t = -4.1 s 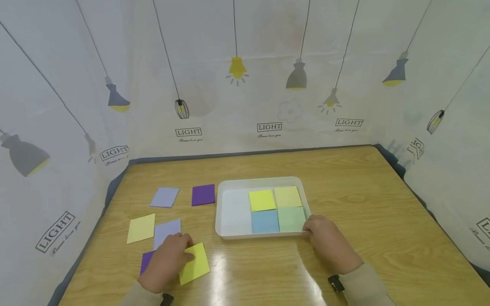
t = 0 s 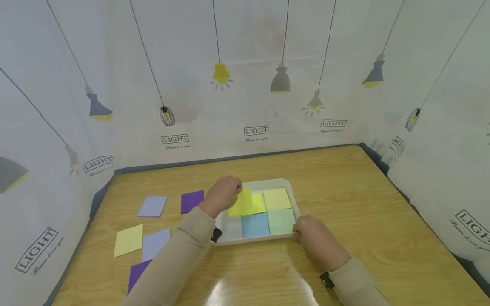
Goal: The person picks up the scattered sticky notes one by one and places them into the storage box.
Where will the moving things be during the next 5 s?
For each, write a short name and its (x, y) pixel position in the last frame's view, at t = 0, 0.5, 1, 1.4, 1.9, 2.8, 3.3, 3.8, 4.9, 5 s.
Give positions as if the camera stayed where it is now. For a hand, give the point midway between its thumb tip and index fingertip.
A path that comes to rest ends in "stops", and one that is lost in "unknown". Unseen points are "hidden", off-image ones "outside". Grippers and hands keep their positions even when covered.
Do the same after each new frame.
bright yellow sticky note pad: (240, 204) (248, 202) (251, 202) stops
left hand: (241, 189) (249, 188) (253, 188) (253, 190) (252, 191) (253, 190) (250, 189) (242, 189) (214, 201) (210, 203)

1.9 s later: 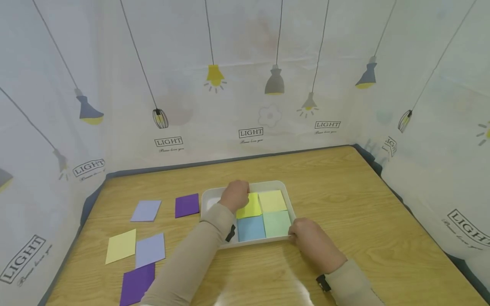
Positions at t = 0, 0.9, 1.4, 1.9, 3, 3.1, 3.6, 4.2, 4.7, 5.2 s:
left hand: (248, 193) (249, 192) (246, 191) (237, 192) (209, 204) (205, 206) (194, 212) (163, 233) (159, 236) (158, 235)

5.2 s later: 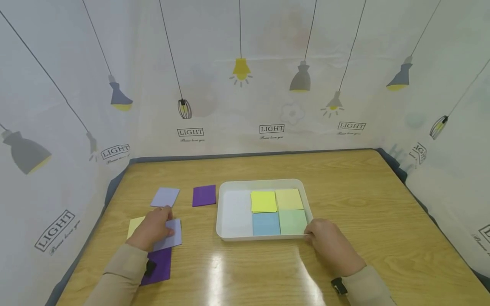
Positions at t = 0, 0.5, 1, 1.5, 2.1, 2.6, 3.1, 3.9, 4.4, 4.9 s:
lavender sticky note pad: (169, 234) (168, 233) (166, 225) (178, 221) (208, 212) (227, 211) (234, 214) (237, 218) (236, 221) (238, 223)
left hand: (177, 222) (175, 216) (172, 208) (185, 202) (214, 194) (231, 193) (238, 197) (239, 202) (241, 205) (241, 208)

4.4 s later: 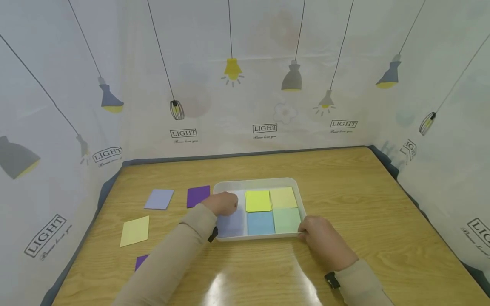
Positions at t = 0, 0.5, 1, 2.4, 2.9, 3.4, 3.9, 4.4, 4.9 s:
left hand: (235, 205) (235, 208) (236, 207) (235, 210) (234, 205) (229, 203) (210, 200) (196, 202) (180, 196)

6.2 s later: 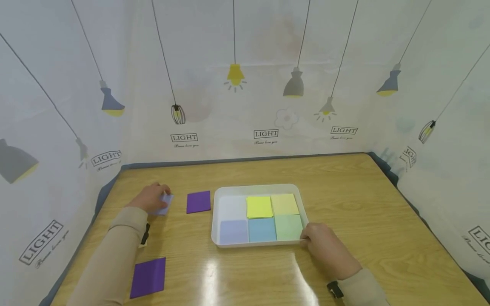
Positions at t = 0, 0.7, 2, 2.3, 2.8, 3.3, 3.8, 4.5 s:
lavender sticky note pad: (164, 205) (160, 208) (165, 215) (171, 218) (181, 215) (203, 215) (221, 215) (228, 218)
left hand: (174, 197) (170, 197) (173, 201) (179, 202) (190, 197) (213, 195) (229, 198) (236, 202)

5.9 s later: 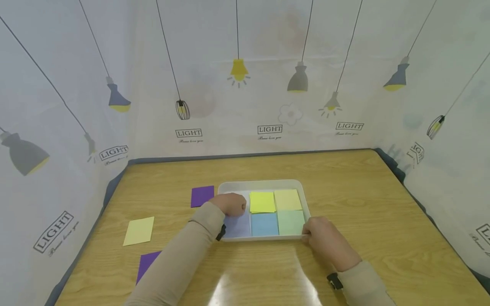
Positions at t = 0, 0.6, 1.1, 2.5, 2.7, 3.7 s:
left hand: (240, 207) (242, 210) (243, 209) (221, 191) (215, 190) (212, 188)

